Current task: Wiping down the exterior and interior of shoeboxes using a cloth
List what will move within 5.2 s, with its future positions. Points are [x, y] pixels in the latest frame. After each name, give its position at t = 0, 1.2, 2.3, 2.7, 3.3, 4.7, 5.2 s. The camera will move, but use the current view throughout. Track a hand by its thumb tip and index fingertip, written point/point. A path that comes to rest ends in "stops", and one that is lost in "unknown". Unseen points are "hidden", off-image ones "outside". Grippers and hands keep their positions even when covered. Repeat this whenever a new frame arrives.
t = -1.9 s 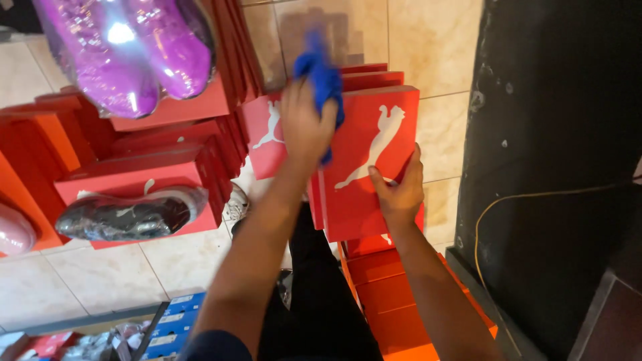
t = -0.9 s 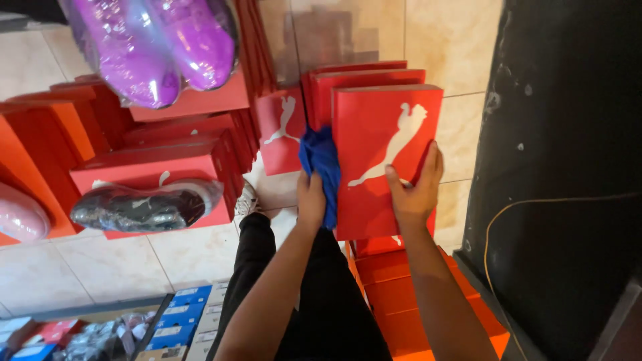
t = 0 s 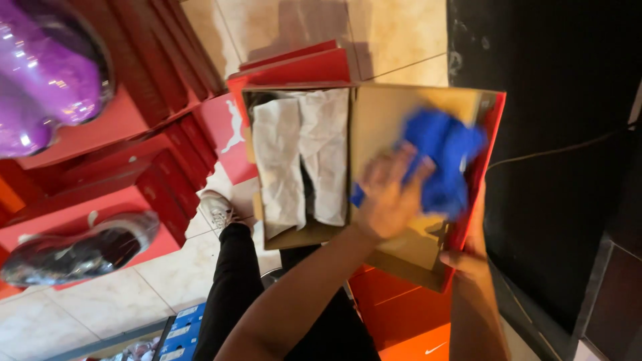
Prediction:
blue cloth: [438, 160] [404, 189] [400, 199] [408, 199] [379, 206] [153, 157] [150, 219]
red Puma shoebox with white tissue paper: [356, 175] [333, 182] [326, 175] [323, 172] [326, 178] [297, 118] [265, 167]
left hand: [419, 186]/[430, 157] [427, 213]/[432, 197] [407, 224]/[409, 216] [424, 219]/[426, 214] [393, 222]/[394, 215] [222, 128]/[211, 81] [202, 194]/[173, 179]
right hand: [437, 261]/[483, 169] [442, 261]/[455, 185] [438, 257]/[452, 178] [431, 257]/[443, 195] [445, 253]/[454, 165] [252, 190]/[284, 167] [330, 223]/[348, 211]

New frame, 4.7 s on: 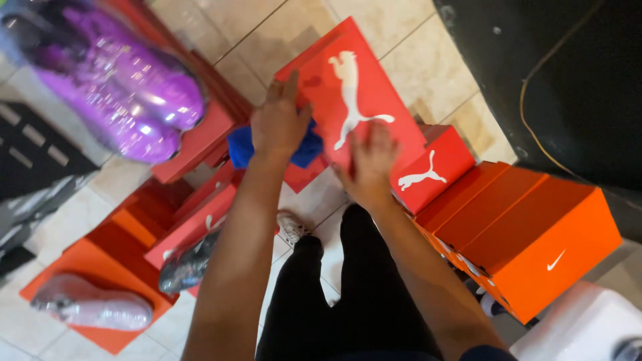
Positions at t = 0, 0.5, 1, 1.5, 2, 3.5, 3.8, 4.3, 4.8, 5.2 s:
blue cloth: [273, 145] [282, 193] [431, 275] [422, 242] [409, 248] [309, 205] [312, 201] [307, 195] [318, 214] [311, 240]
red Puma shoebox with white tissue paper: [350, 100] [343, 150] [438, 213] [427, 193] [425, 194] hidden hidden [469, 144] stops
red Puma shoebox with black sneakers: [303, 172] hidden hidden hidden hidden [324, 175] [335, 189] [335, 185] [355, 211] [364, 222]
left hand: [310, 106]/[294, 79] [311, 161]/[286, 166] [424, 237]/[400, 225] [411, 213]/[404, 211] [408, 221]/[392, 225] [322, 179]/[313, 161] [317, 175]/[312, 164] [327, 176]/[312, 161] [328, 180]/[325, 179] [324, 193]/[315, 192]
right hand: [339, 161]/[357, 128] [410, 163]/[420, 158] [490, 168]/[489, 165] [452, 150]/[455, 139] [450, 146]/[456, 129] [346, 199]/[347, 199] [358, 212]/[358, 208] [367, 201]/[357, 202] [387, 222]/[374, 227] [401, 239]/[391, 234]

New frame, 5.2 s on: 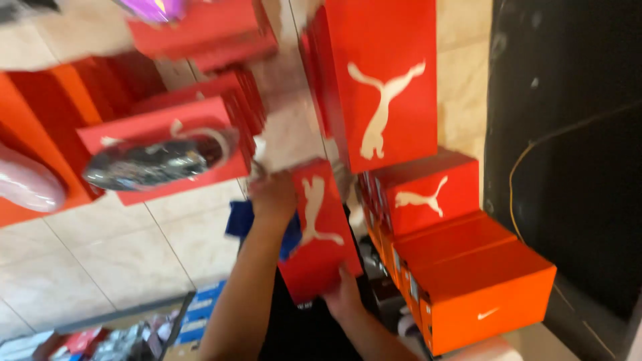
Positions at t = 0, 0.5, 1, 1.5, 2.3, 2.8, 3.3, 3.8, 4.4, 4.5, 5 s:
blue cloth: [251, 225] [238, 271] [266, 264] [321, 118] [430, 13] [385, 64] [376, 34] [372, 31] [391, 31] [399, 29] [401, 43]
red Puma shoebox with black sneakers: [313, 229] [363, 265] [460, 300] [409, 122] [445, 70] [397, 95] [403, 91] [398, 87] [385, 87] [390, 82] [394, 92]
left hand: [286, 182]/[277, 177] [286, 232]/[273, 184] [347, 221]/[351, 181] [363, 68]/[341, 45] [423, 0]/outside [341, 23]/[331, 22] [340, 26]/[333, 14] [352, 29]/[334, 18] [353, 21]/[330, 16] [353, 22]/[329, 18] [354, 18]/[338, 13]
right hand: [341, 260]/[334, 252] [437, 313]/[412, 317] outside/[526, 347] [474, 158]/[467, 166] [488, 109]/[513, 84] [360, 94]/[378, 62] [362, 45]/[380, 7] outside outside outside [385, 13]/outside

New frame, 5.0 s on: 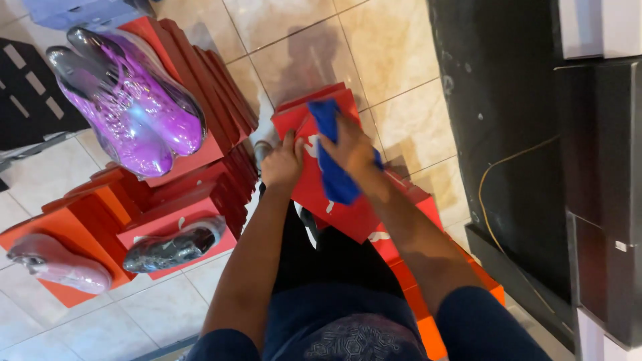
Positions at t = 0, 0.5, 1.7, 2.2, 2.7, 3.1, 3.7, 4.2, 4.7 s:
blue cloth: [336, 155] [348, 169] [332, 187] [365, 207] [375, 248] [382, 209] [259, 173] [259, 184] [248, 155]
red Puma shoebox with black sneakers: [341, 180] [343, 175] [339, 180] [332, 179] [338, 181] [323, 188] [327, 177] [325, 178] [323, 166]
left hand: [301, 141]/[291, 132] [298, 130]/[299, 132] [303, 145]/[287, 141] [305, 145]/[289, 140] [309, 143]/[290, 138] [324, 180]/[318, 152] [285, 142]/[277, 138] [256, 183]/[260, 183] [251, 165]/[262, 160]
right hand: [320, 139]/[337, 117] [325, 169]/[339, 146] [318, 193]/[331, 171] [380, 191]/[390, 192] [366, 246]/[373, 237] [382, 225]/[381, 210] [317, 187]/[325, 154] [313, 187]/[326, 154] [312, 175]/[330, 145]

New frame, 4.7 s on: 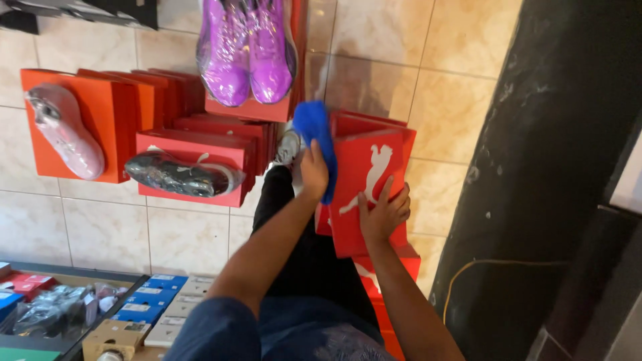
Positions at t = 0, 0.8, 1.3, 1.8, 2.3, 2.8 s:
blue cloth: [316, 140] [324, 216] [445, 161] [434, 204] [420, 212] [398, 248]
red Puma shoebox with black sneakers: [369, 191] [381, 179] [400, 185] [409, 187] [402, 187] [392, 192]
left hand: [317, 150]/[321, 152] [324, 209]/[324, 214] [435, 178]/[435, 163] [436, 215]/[462, 202] [420, 217]/[448, 218] [391, 284]/[418, 268]
right hand: [359, 192]/[391, 178] [377, 173]/[416, 172] [420, 246]/[464, 193] [457, 260]/[478, 216] [457, 263]/[471, 215] [449, 275]/[459, 229]

